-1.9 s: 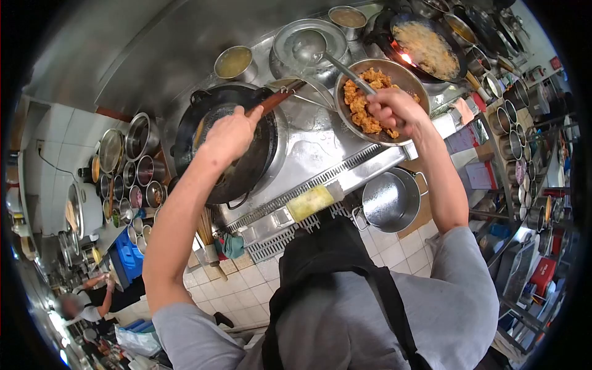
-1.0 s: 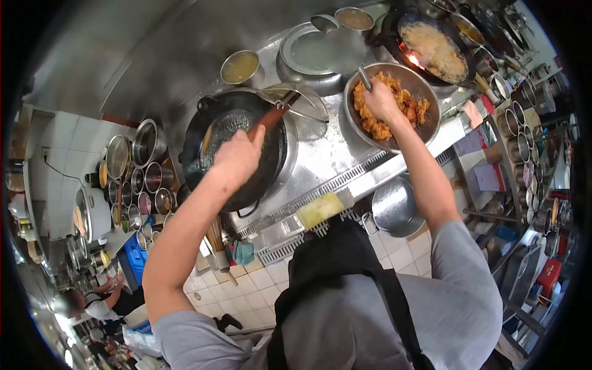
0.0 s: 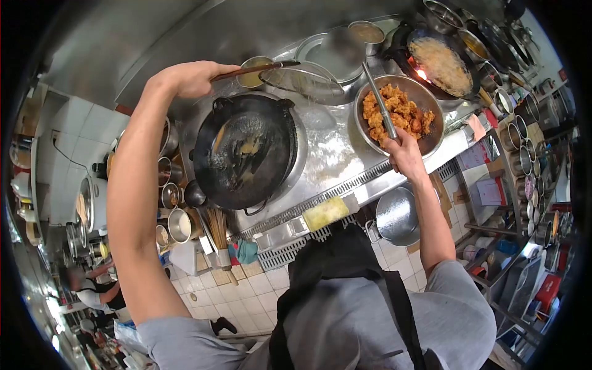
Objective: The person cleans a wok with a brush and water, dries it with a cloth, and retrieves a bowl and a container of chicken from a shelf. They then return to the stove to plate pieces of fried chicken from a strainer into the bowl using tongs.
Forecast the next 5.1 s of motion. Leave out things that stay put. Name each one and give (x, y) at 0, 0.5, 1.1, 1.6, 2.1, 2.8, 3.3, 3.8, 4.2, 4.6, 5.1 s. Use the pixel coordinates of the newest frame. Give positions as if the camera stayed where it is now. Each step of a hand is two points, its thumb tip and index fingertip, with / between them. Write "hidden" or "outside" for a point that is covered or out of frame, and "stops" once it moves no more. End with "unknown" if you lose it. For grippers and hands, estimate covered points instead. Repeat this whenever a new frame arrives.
mesh skimmer with wooden handle: (291, 74) (239, 44) (296, 11) outside (268, 65) (333, 70) stops
steel ladle with wooden grip: (368, 74) (356, 63) (351, 69) (351, 78) (348, 77) (264, 123) (273, 127) (269, 123) (266, 120) (228, 189) (224, 210)
left hand: (204, 89)/(239, 68) (196, 97)/(197, 71) (241, 68)/(244, 36) (260, 59)/(260, 30) (275, 106)/(271, 97) (346, 170)/(350, 161) (244, 275)/(244, 270) (241, 276)/(240, 271) (260, 226)/(251, 209) (257, 236)/(253, 227) (233, 223)/(241, 231)
right hand: (388, 140)/(387, 140) (365, 97)/(366, 101) (362, 114)/(362, 112) (357, 109)/(360, 115) (365, 89)/(362, 94) (317, 137)/(298, 145) (300, 174)/(307, 156) (329, 83)/(330, 88) (306, 135)/(290, 141) (251, 196)/(244, 200) (218, 268)/(220, 250)

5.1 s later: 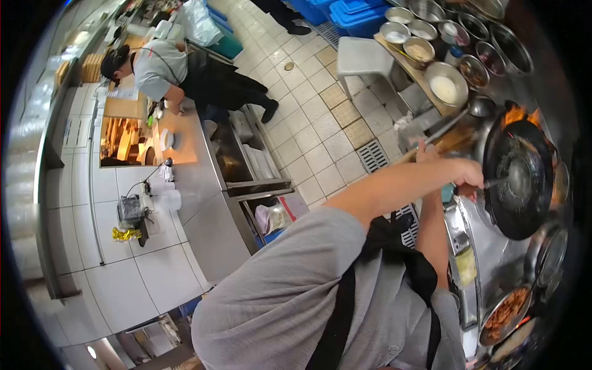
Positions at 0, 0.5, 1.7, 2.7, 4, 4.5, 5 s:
steel ladle with wooden grip: (498, 181) hidden (524, 212) (527, 210) (506, 179) (537, 182) (540, 194)
bamboo wok brush: (449, 143) hidden (537, 181) (533, 200) (514, 218) (551, 217) (556, 216)
left hand: (482, 188)/(475, 197) (515, 182)/(500, 186) (507, 208)/(505, 212) (514, 210)/(511, 211) (465, 170)/(465, 157) (513, 170)/(510, 160) (498, 157)/(510, 150)
right hand: (416, 149)/(434, 148) (447, 200)/(447, 185) (537, 209)/(540, 201) (535, 220)/(536, 216) (516, 237)/(519, 228) (539, 247)/(546, 240) (555, 255)/(562, 240)

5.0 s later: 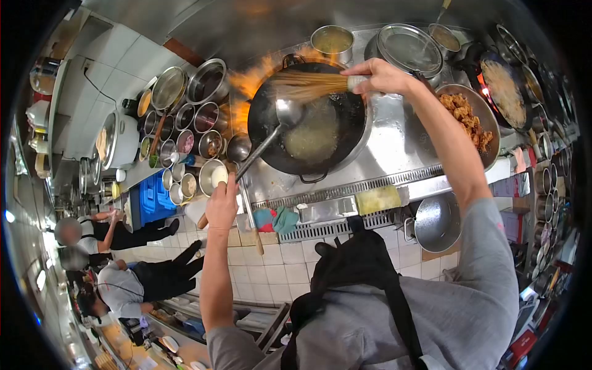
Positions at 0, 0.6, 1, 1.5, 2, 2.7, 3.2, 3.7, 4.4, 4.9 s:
steel ladle with wooden grip: (266, 142) (273, 142) (274, 129) (397, 155) (417, 165) stops
bamboo wok brush: (320, 85) (332, 100) (361, 94) (432, 179) (317, 147) (283, 147) (277, 104) (279, 147) (270, 141) (314, 145)
teal cloth: (285, 220) (285, 220) (285, 220) (285, 220) (285, 220) (285, 220) (285, 220) (288, 217) (281, 222) (308, 181)
left hand: (237, 188)/(232, 174) (267, 190)/(271, 184) (267, 187)/(271, 181) (379, 193)/(371, 188) (343, 189)/(342, 183) (313, 197)/(309, 180) (318, 202)/(316, 183) (295, 231)/(275, 208) (270, 213)/(286, 205) (301, 166)/(306, 172)
right hand: (358, 88)/(346, 70) (367, 106)/(360, 83) (382, 113)/(380, 93) (437, 221)/(442, 204) (337, 152)/(334, 143) (299, 160)/(300, 153) (288, 112)/(292, 108) (292, 154)/(295, 149) (289, 153)/(292, 148) (333, 160)/(333, 154)

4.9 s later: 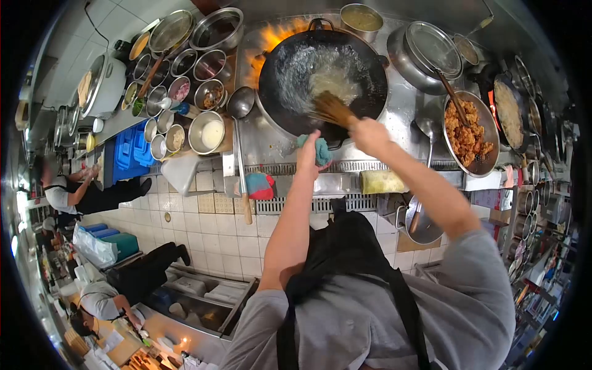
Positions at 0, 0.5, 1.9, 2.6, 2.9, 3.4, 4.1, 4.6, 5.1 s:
bamboo wok brush: (337, 112) (304, 59) (286, 107) (289, 73) (319, 63) (316, 58) (289, 90) (374, 94) (359, 73)
teal cloth: (317, 150) (316, 150) (285, 196) (284, 207) (300, 154) (304, 145) (310, 147) stops
left hand: (316, 132)/(319, 139) (320, 139)/(322, 140) (283, 191)/(290, 188) (276, 197)/(286, 193) (289, 138)/(301, 144) (306, 134)/(302, 139) (311, 138)/(308, 137) (315, 140)/(311, 143) (314, 138)/(315, 141)
right hand: (354, 132)/(354, 126) (311, 77)/(315, 75) (307, 121)/(307, 111) (309, 93)/(312, 92) (334, 73)/(333, 69) (327, 78)/(327, 74) (300, 102)/(301, 97) (385, 108)/(384, 106) (364, 97)/(363, 88)

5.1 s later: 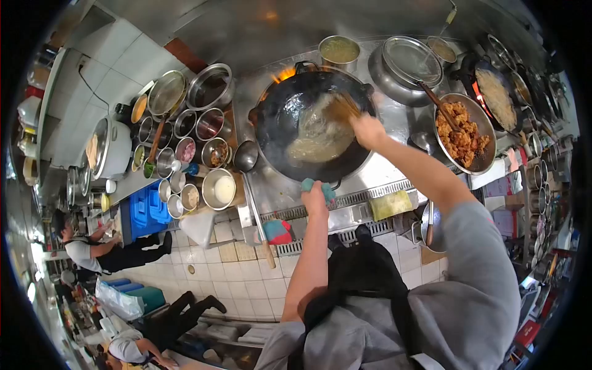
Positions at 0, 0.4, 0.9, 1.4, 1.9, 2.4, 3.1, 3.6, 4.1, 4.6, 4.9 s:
steel ladle with wooden grip: (428, 157) (428, 157) (428, 157) (428, 157) (432, 175) (420, 110) (420, 80) (401, 126) (429, 75) (376, 19) (426, 66)
bamboo wok brush: (348, 108) (344, 164) (409, 175) (382, 169) (397, 169) stops
teal cloth: (319, 190) (314, 198) (308, 205) (352, 225) (314, 203) (322, 190) (308, 248) (306, 243) (300, 258) (309, 247) (309, 251)
black two-handled wok: (315, 127) (319, 135) (325, 139) (350, 135) (315, 137) (320, 127) stops
left hand: (318, 180)/(320, 182) (313, 190)/(313, 193) (312, 196)/(309, 199) (360, 221)/(337, 216) (314, 194)/(313, 195) (322, 180)/(324, 181) (306, 241)/(302, 233) (309, 234)/(306, 227) (297, 248)/(298, 245) (307, 236)/(304, 233) (307, 240)/(303, 236)
right hand: (357, 131)/(354, 122) (370, 176)/(365, 171) (428, 191)/(424, 185) (376, 177)/(377, 175) (424, 207)/(432, 203) (421, 151)/(422, 150) (429, 91)/(422, 92) (428, 156)/(422, 162) (421, 90)/(418, 95) (379, 32)/(382, 35) (418, 89)/(419, 92)

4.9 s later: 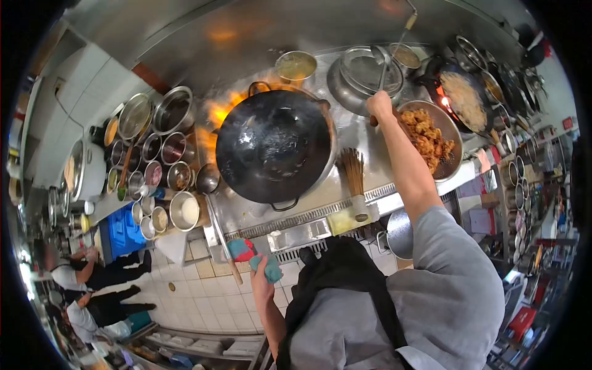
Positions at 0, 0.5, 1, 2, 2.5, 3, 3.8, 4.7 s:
steel ladle with wooden grip: (383, 76) (369, 99) (344, 120) (359, 120) (376, 166) (378, 172) stops
bamboo wok brush: (355, 182) (355, 182) (355, 182) (355, 182) (355, 182) (356, 180) (242, 160) (240, 166)
teal cloth: (267, 268) (264, 267) (265, 268) (261, 269) (255, 283) (256, 254) (279, 209) (275, 208)
left hand: (263, 259)/(262, 254) (261, 259)/(259, 254) (264, 260)/(261, 254) (260, 260)/(258, 255) (251, 275)/(260, 272) (253, 246)/(259, 243) (278, 200)/(278, 202) (273, 200)/(276, 202)
right hand: (372, 101)/(374, 104) (383, 116)/(373, 119) (364, 155)/(366, 161) (383, 136)/(371, 140) (374, 214)/(379, 208) (351, 203)/(367, 192) (257, 171)/(259, 166) (261, 165)/(256, 152)

